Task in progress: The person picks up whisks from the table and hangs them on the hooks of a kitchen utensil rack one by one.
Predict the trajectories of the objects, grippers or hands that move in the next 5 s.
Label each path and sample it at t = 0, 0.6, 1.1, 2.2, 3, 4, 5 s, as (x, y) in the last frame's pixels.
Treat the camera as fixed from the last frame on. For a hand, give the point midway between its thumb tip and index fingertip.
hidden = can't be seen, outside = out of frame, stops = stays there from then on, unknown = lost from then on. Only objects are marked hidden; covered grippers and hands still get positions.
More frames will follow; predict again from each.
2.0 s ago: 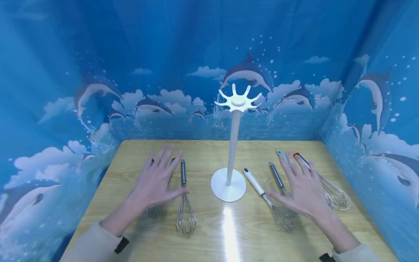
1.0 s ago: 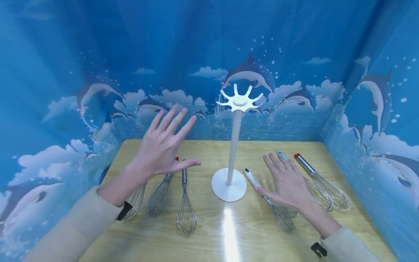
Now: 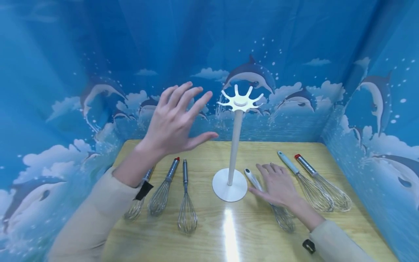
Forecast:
left hand: (213, 116) (227, 111) (230, 112) (231, 110) (231, 111) (229, 107) (229, 107)

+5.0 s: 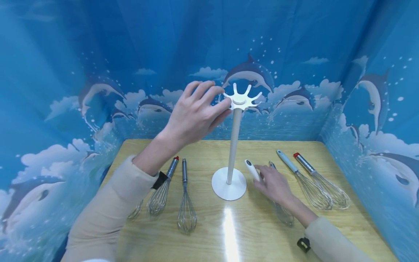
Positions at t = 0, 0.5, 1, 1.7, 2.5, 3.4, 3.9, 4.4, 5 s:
white-handled whisk: (266, 191) (265, 188) (265, 184) (264, 175) (263, 168) (268, 157) (271, 151) (275, 146) (274, 143)
right hand: (253, 175) (253, 171) (254, 166) (255, 157) (255, 149) (260, 137) (266, 131) (270, 125) (268, 120)

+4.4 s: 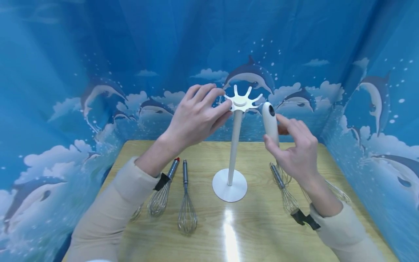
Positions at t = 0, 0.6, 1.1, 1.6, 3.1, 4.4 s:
white-handled whisk: (276, 147) (275, 144) (272, 142) (271, 144) (260, 143) (250, 147)
right hand: (270, 126) (268, 122) (266, 122) (264, 122) (257, 124) (246, 127)

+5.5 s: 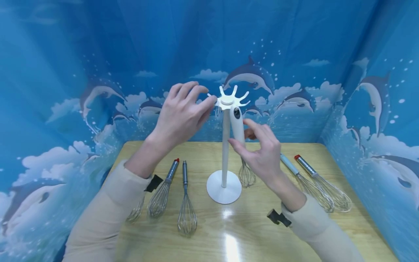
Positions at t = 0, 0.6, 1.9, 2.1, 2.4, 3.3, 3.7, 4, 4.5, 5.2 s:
white-handled whisk: (241, 148) (237, 148) (236, 148) (236, 148) (231, 151) stops
right hand: (235, 131) (231, 129) (232, 132) (233, 134) (235, 137) (262, 139) (267, 144) (269, 147) (271, 152) (272, 157)

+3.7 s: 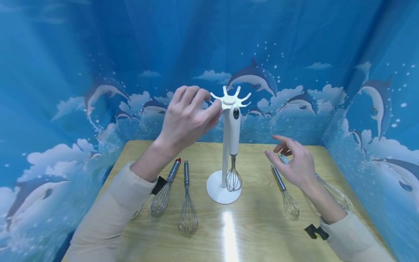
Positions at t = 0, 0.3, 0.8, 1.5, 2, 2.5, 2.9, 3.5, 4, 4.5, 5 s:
right hand: (270, 145) (271, 148) (273, 153) (274, 158) (276, 160) (277, 162) (277, 166) (276, 170) (275, 172) stops

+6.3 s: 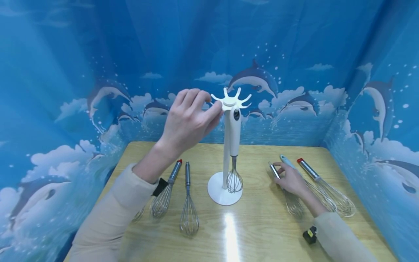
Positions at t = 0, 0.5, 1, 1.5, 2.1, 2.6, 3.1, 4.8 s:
small steel whisk: (283, 188) (282, 185) (280, 183) (276, 180) (272, 175) (267, 173) (266, 171) (263, 150)
right hand: (274, 171) (274, 168) (272, 164) (270, 161) (265, 158) (261, 156) (260, 154) (257, 131)

